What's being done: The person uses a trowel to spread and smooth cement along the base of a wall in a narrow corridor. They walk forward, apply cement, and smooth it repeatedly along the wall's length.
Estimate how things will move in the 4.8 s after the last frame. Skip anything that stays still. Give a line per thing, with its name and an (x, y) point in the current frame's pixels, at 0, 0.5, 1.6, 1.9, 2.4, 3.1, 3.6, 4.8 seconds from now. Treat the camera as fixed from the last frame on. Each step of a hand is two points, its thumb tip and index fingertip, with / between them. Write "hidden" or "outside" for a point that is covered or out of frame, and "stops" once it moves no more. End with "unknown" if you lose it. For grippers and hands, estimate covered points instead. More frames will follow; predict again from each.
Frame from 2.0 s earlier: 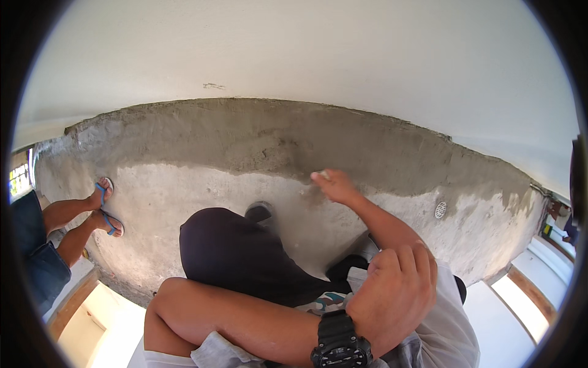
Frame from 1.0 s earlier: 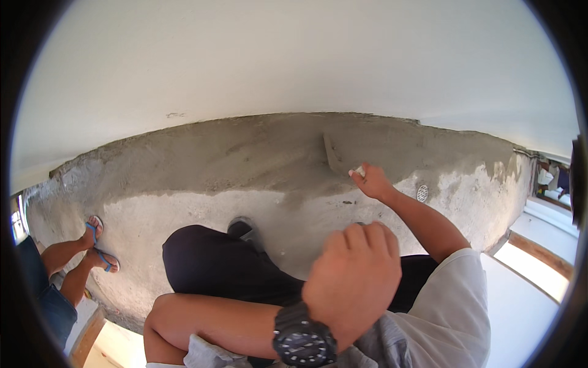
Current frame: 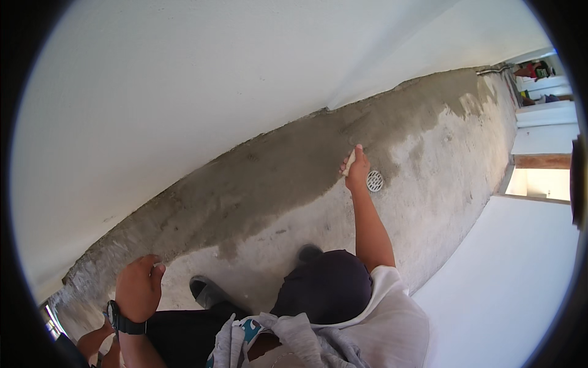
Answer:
metal trowel with pale handle: (352, 140) (277, 191) (280, 189) (323, 170) (402, 113) (265, 214) (337, 174) (365, 142)
left hand: (158, 270)/(156, 264) (116, 283)/(112, 273) (123, 262)/(123, 252) (126, 255)/(130, 247) (134, 253)/(136, 244) (137, 250)/(137, 240) (131, 252)/(132, 244) (136, 253)/(140, 249)
right hand: (360, 144)/(351, 152) (286, 197)/(294, 203) (294, 198)/(303, 204) (342, 176)/(347, 180) (400, 136)/(393, 135) (286, 224)/(295, 215) (354, 183)/(365, 181) (379, 151)/(382, 146)

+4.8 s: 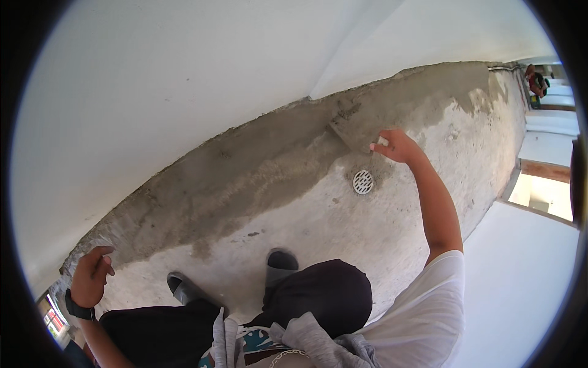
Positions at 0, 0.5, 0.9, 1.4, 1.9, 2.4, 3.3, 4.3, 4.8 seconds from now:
metal trowel with pale handle: (355, 137) (370, 125) (395, 112) (342, 131) (355, 125) (375, 116) (406, 125) (355, 130) (365, 124)
left hand: (106, 258)/(111, 253) (108, 253)/(113, 249) (109, 277)/(109, 266) (100, 264)/(100, 253) (116, 262)/(115, 254) (118, 264)/(118, 260) (117, 268)/(119, 266) (116, 266)/(119, 262) (116, 270)/(120, 267)
right hand: (370, 149)/(375, 143) (390, 134)/(396, 127) (392, 138)/(382, 136) (343, 138)/(336, 151) (366, 140)/(377, 140) (387, 129)/(395, 129) (413, 135)/(420, 141) (369, 144)/(380, 145) (377, 134)/(388, 139)

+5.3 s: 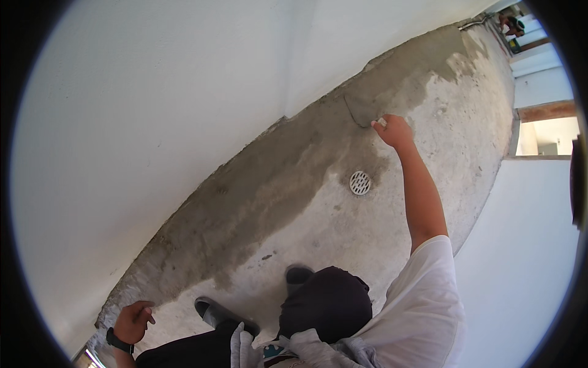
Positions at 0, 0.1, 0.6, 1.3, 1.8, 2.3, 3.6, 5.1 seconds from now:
metal trowel with pale handle: (362, 113) (350, 113) (358, 114) (367, 128) (379, 107) (366, 129) (382, 125) (375, 113)
left hand: (147, 310)/(152, 308) (148, 308)/(153, 307) (149, 305)/(154, 305) (146, 300)/(152, 299) (145, 301)/(149, 299) (146, 302)/(152, 301) (144, 301)/(147, 297) (145, 305)/(147, 297)
right hand: (369, 125)/(379, 123) (367, 125)/(377, 121) (371, 121)/(382, 125) (375, 138)/(385, 140) (384, 113)/(393, 127) (373, 138)/(382, 146) (380, 149)/(390, 147) (378, 129)/(383, 140)

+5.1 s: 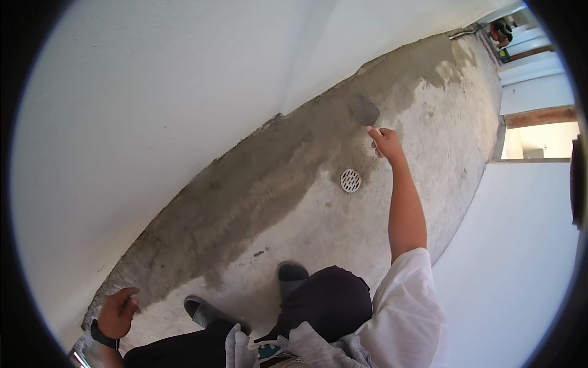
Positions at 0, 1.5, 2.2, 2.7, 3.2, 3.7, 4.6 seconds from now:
metal trowel with pale handle: (366, 114) (357, 115) (354, 109) (319, 128) (338, 117) (302, 144) (237, 187)
left hand: (135, 302)/(136, 294) (136, 298)/(140, 292) (131, 300)/(136, 292) (129, 297)/(133, 290) (127, 301)/(133, 295) (129, 302)/(133, 295) (128, 314)/(125, 300)
right hand: (369, 129)/(373, 141) (363, 123)/(373, 134) (358, 114)/(365, 133) (319, 141)/(333, 148) (341, 123)/(347, 141) (305, 155)/(319, 167) (248, 202)/(258, 194)

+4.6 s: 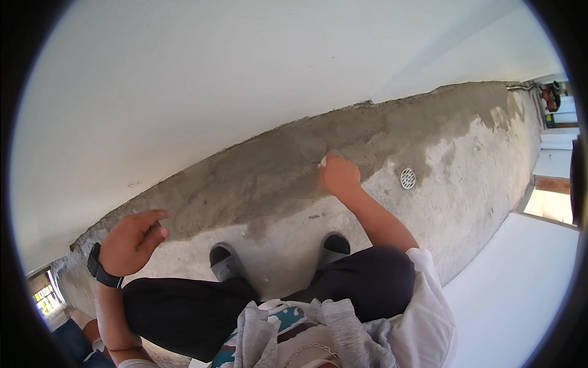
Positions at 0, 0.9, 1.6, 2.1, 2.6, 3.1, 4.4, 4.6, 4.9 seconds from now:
metal trowel with pale handle: (314, 150) (337, 145) (354, 141) (371, 138) (384, 135) (377, 139) (384, 133) (357, 148) (351, 156)
left hand: (165, 232)/(167, 217) (165, 231)/(168, 220) (169, 230)/(173, 224) (170, 230)/(175, 224) (173, 225)/(177, 222) (179, 217)/(182, 210) (160, 232)/(165, 225) (165, 226)/(170, 218) (180, 217)/(183, 207)
right hand: (321, 166)/(331, 163) (351, 158)/(361, 159) (363, 152)/(372, 150) (383, 149)/(391, 149) (394, 147)/(402, 148) (382, 149)/(389, 158) (385, 144)/(392, 155) (359, 159)/(368, 167) (359, 176)/(371, 175)

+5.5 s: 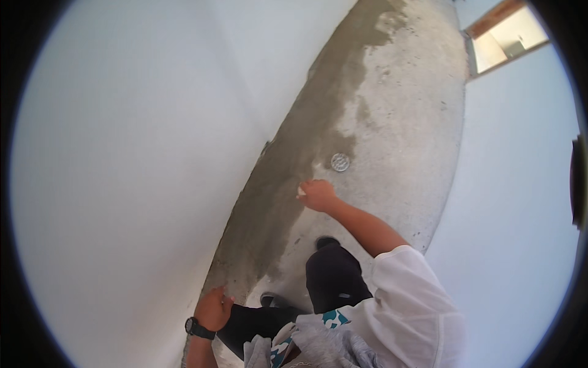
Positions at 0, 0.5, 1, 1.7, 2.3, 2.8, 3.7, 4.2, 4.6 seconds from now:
metal trowel with pale handle: (290, 186) (440, 223) (503, 149) (489, 32) outside outside outside outside outside
left hand: (232, 299)/(225, 288) (226, 264)/(224, 265) (338, 117)/(326, 122) outside/(424, 3) outside outside outside outside outside
right hand: (300, 198)/(304, 188) (436, 233)/(436, 251) (501, 151)/(501, 161) (489, 33)/(492, 41) outside/(477, 3) outside outside outside outside

